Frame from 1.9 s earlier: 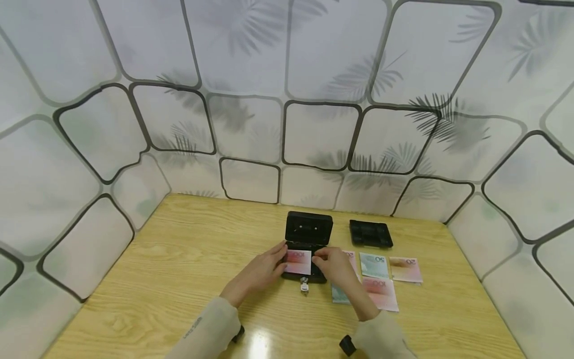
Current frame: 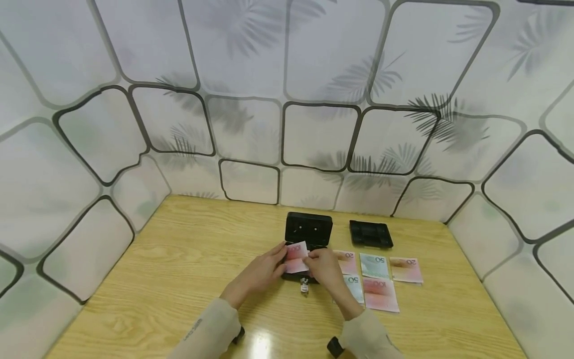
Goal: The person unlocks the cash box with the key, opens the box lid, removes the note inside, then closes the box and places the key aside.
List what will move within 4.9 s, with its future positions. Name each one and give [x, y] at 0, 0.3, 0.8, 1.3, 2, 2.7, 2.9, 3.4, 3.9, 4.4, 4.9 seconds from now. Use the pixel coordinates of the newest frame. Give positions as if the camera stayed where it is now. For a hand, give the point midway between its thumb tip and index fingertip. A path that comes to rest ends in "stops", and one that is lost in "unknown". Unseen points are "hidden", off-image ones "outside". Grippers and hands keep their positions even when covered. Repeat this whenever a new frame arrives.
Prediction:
pink 100 banknote: [296, 257] [301, 255] [309, 248] [325, 247] [365, 250] [407, 259] [418, 265] [433, 282] [424, 297] [418, 303] [418, 306]
right hand: [305, 262] [309, 258] [317, 251] [334, 250] [373, 257] [415, 267] [425, 272] [444, 288] [436, 302] [428, 309] [428, 310]

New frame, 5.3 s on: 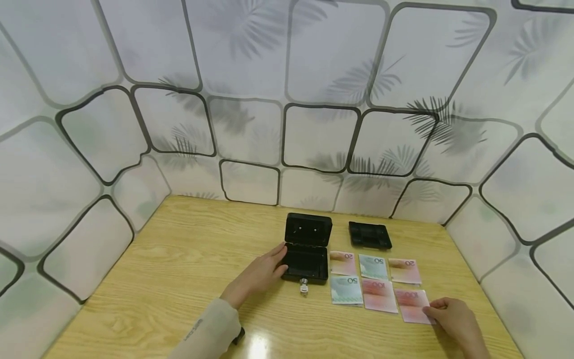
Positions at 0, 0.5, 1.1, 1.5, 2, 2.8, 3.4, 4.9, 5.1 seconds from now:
black coin tray: [370, 235] [370, 235] [370, 235] [370, 235] [370, 235] [370, 235] [369, 235] [376, 229] [377, 226]
right hand: [427, 310] [433, 300] [421, 262] [411, 246] [399, 236] [385, 234] [382, 237] [389, 234] [389, 234]

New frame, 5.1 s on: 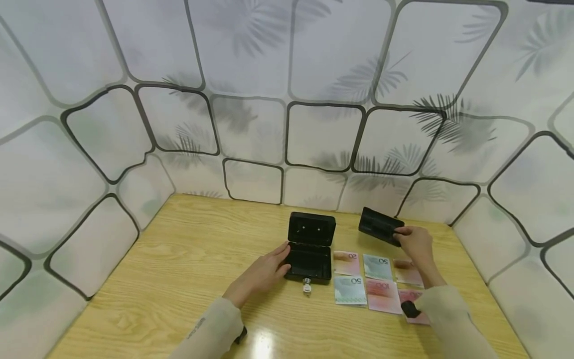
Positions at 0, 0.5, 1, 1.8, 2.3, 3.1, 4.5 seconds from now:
black coin tray: [381, 226] [375, 228] [362, 238] [340, 260] [331, 267] [311, 262] [306, 262]
right hand: [394, 234] [388, 236] [376, 245] [356, 265] [347, 271] [328, 262] [321, 262]

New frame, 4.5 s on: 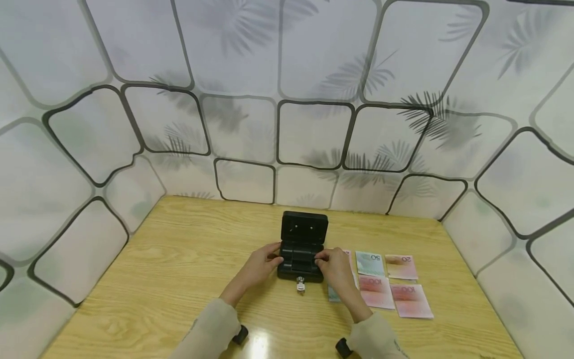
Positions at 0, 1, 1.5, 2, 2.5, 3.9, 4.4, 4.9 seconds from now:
left hand: [282, 250] [283, 251] [280, 244] [278, 215] [283, 207] [285, 224] [286, 231] [286, 241]
right hand: [315, 260] [314, 260] [326, 245] [332, 221] [329, 211] [322, 229] [322, 234] [322, 245]

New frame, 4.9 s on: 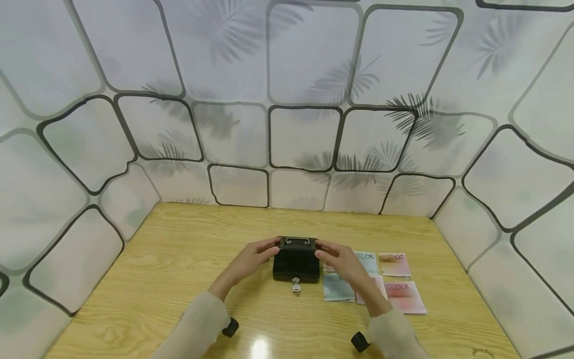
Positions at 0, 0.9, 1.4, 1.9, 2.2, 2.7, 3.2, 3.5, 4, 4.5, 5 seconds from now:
left hand: [280, 243] [279, 256] stops
right hand: [315, 245] [314, 259] [314, 263] [313, 263] [313, 263] [319, 270] [305, 287] [300, 292] [295, 293] stops

